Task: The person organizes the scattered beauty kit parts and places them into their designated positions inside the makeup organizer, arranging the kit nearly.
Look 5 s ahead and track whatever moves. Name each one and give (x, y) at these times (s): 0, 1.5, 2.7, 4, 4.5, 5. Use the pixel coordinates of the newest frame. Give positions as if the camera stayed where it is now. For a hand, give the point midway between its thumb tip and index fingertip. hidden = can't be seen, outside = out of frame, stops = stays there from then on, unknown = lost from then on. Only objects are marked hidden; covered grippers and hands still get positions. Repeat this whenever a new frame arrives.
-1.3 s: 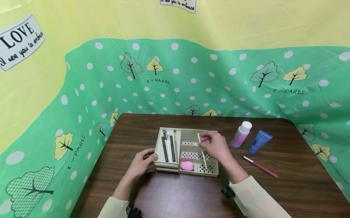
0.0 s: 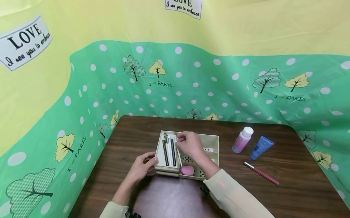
white makeup pencil: (178, 151) (169, 153) stops
right hand: (182, 141) (178, 144) (198, 148) (254, 160) (263, 168) (264, 173)

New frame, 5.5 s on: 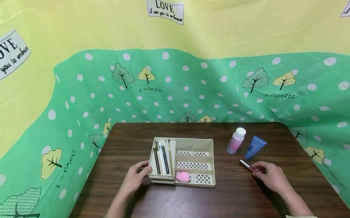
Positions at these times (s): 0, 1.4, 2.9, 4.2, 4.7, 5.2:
red lip pencil with silver cap: (254, 171) (231, 159) (197, 163) (193, 168) stops
right hand: (259, 172) (234, 159) (199, 164) (198, 170) (202, 166) (209, 165)

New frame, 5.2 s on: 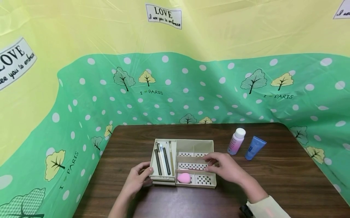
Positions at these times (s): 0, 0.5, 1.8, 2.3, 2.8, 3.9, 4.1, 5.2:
blue cosmetic tube: (255, 148) (255, 148) (255, 148) (255, 148) (255, 149) (252, 149) (249, 147) (214, 137)
right hand: (209, 165) (220, 164) (261, 159) (267, 148) (267, 147) (265, 147) (262, 144) (224, 133)

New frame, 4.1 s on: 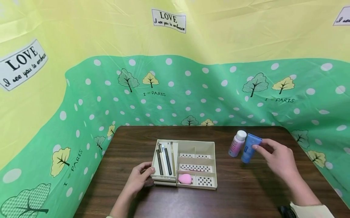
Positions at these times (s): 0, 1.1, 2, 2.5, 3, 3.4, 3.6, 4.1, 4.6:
blue cosmetic tube: (250, 148) (215, 138) (190, 146) (188, 148) stops
right hand: (263, 146) (225, 134) (199, 143) (196, 148) (196, 149) (197, 149) (200, 150) (210, 153) (223, 154)

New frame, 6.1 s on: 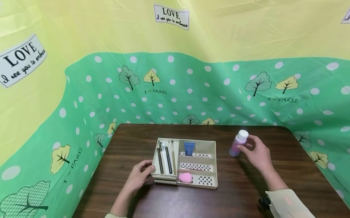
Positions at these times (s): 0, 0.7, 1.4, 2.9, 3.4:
pink bottle with white cap: (239, 143) (239, 143) (238, 145) (228, 137) (216, 137)
right hand: (250, 142) (250, 140) (248, 143) (236, 135) (224, 135)

